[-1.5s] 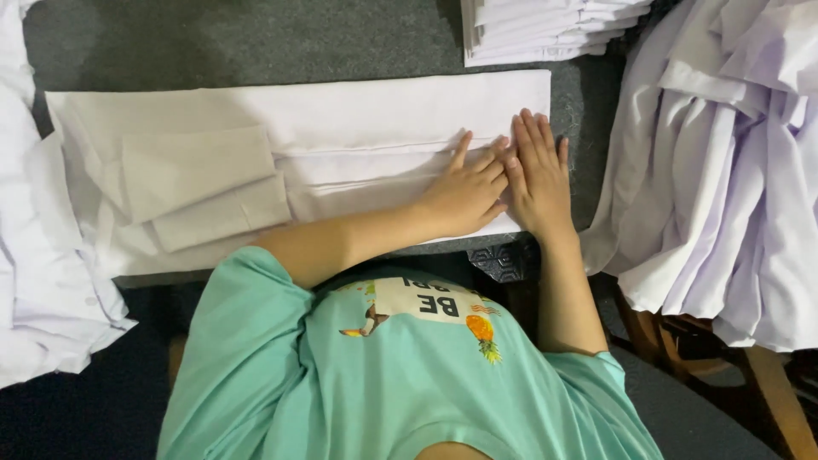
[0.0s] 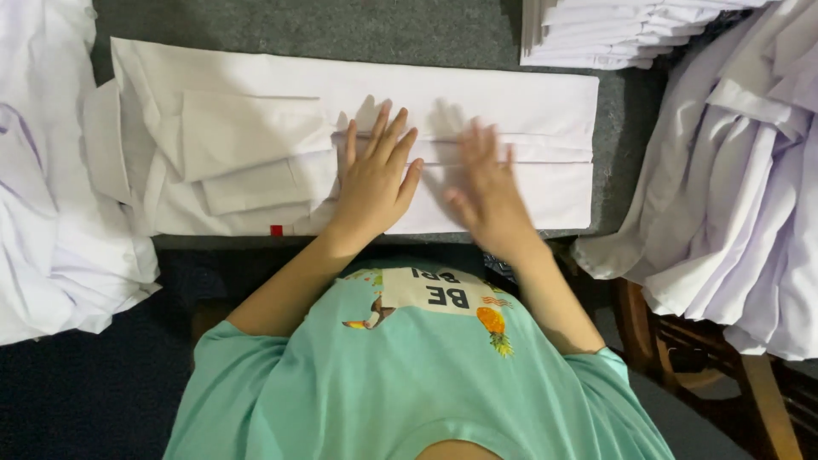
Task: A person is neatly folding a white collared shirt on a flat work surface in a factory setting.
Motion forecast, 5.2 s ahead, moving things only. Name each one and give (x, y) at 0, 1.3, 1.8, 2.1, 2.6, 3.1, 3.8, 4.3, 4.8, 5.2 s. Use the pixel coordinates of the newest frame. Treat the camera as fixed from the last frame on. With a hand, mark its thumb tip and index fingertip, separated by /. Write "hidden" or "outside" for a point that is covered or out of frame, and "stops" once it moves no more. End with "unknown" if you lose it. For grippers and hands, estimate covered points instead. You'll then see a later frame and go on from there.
white collared shirt with black badge and red tag: (355, 148) (355, 148) (360, 148) (358, 146) (363, 147) (390, 122) (391, 37) (389, 40) (386, 60) (356, 85)
left hand: (422, 162)/(416, 132) (323, 159)/(304, 115) (152, 199)/(105, 195) (135, 203)/(95, 203) (193, 201)/(188, 162) (183, 43)/(210, 19) outside (375, 156)/(378, 155) (400, 214)/(401, 204) (308, 239)/(317, 230)
right hand: (445, 188)/(461, 131) (584, 193)/(609, 173) (588, 150)/(603, 141) (575, 138)/(586, 145) (578, 134)/(589, 126) (584, 191)/(609, 167) (609, 207)/(610, 202) (544, 162)/(552, 165) (532, 204)/(543, 206) (441, 276)/(448, 265)

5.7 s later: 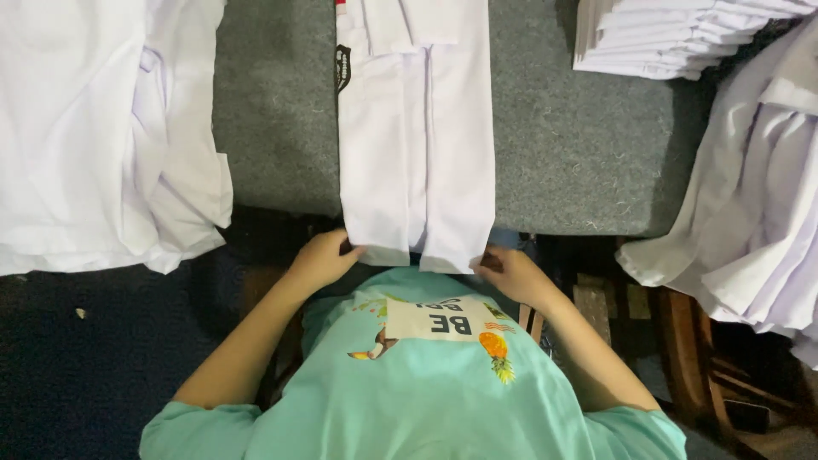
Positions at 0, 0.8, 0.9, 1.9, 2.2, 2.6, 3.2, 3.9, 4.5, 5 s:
left hand: (364, 246)/(357, 243) outside outside outside outside outside outside outside outside outside
right hand: (471, 271)/(475, 254) outside outside outside outside outside outside outside outside outside

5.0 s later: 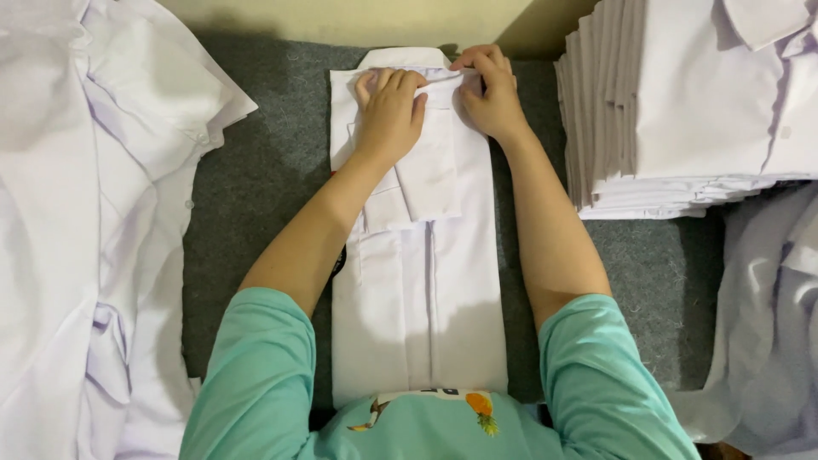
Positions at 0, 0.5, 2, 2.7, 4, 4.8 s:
left hand: (423, 96)/(425, 90) (422, 94)/(428, 91) (349, 80)/(355, 74) (338, 67)/(340, 69) (357, 74)/(351, 86) (358, 74)/(350, 83)
right hand: (473, 91)/(453, 71) (476, 86)/(478, 75) (455, 70)/(456, 72) (385, 138)/(400, 131) stops

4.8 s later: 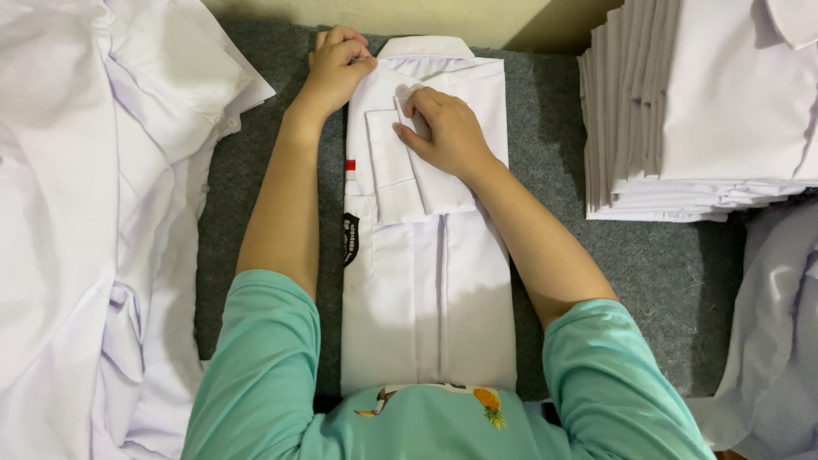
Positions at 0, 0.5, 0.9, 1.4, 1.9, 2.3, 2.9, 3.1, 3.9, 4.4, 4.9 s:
white collared shirt with black badge and red tag: (428, 231) (427, 233) (429, 233) (428, 232) (428, 230) (429, 229) (430, 263) (430, 263) (429, 279) (428, 302) (427, 314)
left hand: (374, 62)/(365, 70) (364, 59)/(356, 66) (348, 56)/(344, 61) (355, 51)/(352, 67) (363, 61)/(353, 70) (374, 116)/(348, 76) (392, 417)/(422, 383) (374, 452)/(387, 430) (336, 416)/(343, 399) (362, 408)/(404, 410) outside/(408, 441)
right hand: (398, 127)/(412, 118) (398, 127)/(412, 119) (482, 63)/(482, 67) (503, 59)/(505, 71) (500, 60)/(503, 71) (493, 101)/(513, 71) (448, 417)/(430, 371) (453, 453)/(439, 430) (501, 433)/(499, 420) (500, 425)/(464, 416) outside/(452, 429)

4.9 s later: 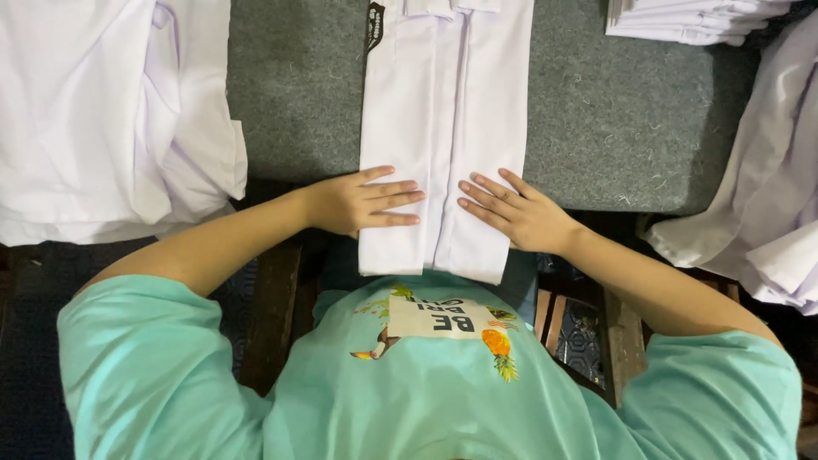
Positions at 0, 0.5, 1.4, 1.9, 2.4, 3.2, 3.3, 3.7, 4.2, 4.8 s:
white collared shirt with black badge and red tag: (447, 57) (452, 52) (452, 36) stops
left hand: (371, 249)/(417, 220) (378, 90)/(400, 145) (403, 86)/(421, 101) (398, 82)/(390, 66) (362, 138)/(356, 85) (433, 78)/(438, 63) (430, 73)/(429, 65) (432, 63)/(430, 59) (441, 67)/(449, 45) (444, 143)/(444, 99)
right hand: (486, 234)/(459, 201) (522, 125)/(511, 131) (491, 122)/(482, 105) (502, 106)/(501, 86) (527, 161)/(531, 127) (450, 135)/(449, 120) (450, 130)/(449, 114) (456, 120)/(443, 109) (497, 98)/(495, 80) (437, 161)/(440, 111)

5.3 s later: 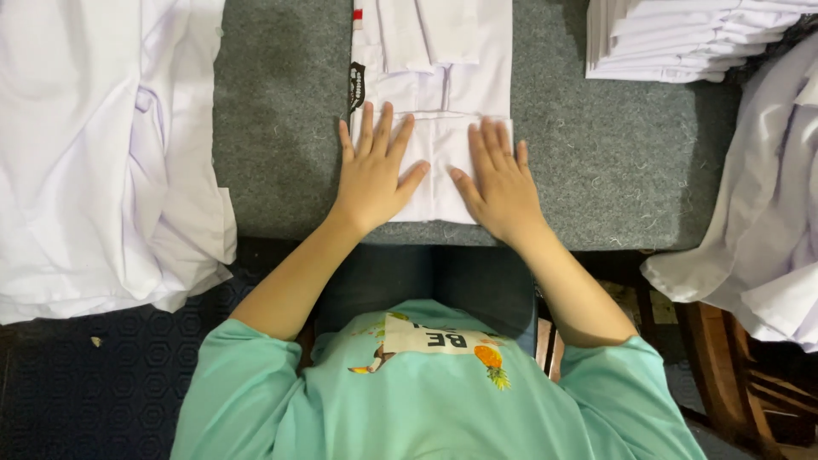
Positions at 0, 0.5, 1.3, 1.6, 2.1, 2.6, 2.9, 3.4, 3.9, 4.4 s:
left hand: (427, 167)/(410, 120) (464, 201)/(452, 151) (464, 202)/(453, 149) (464, 194)/(463, 142) (468, 192)/(466, 145) (363, 111)/(350, 93) (356, 115)/(348, 121) (358, 111)/(349, 119) (364, 113)/(359, 103) (361, 108)/(364, 99)
right hand: (451, 172)/(473, 129) (475, 143)/(482, 114) (532, 88)/(522, 88) (503, 123)/(505, 116) (467, 122)/(468, 121) (557, 88)/(566, 108) (507, 119)/(513, 137) (511, 115)/(518, 122) (504, 123)/(507, 101) (512, 127)/(519, 108)

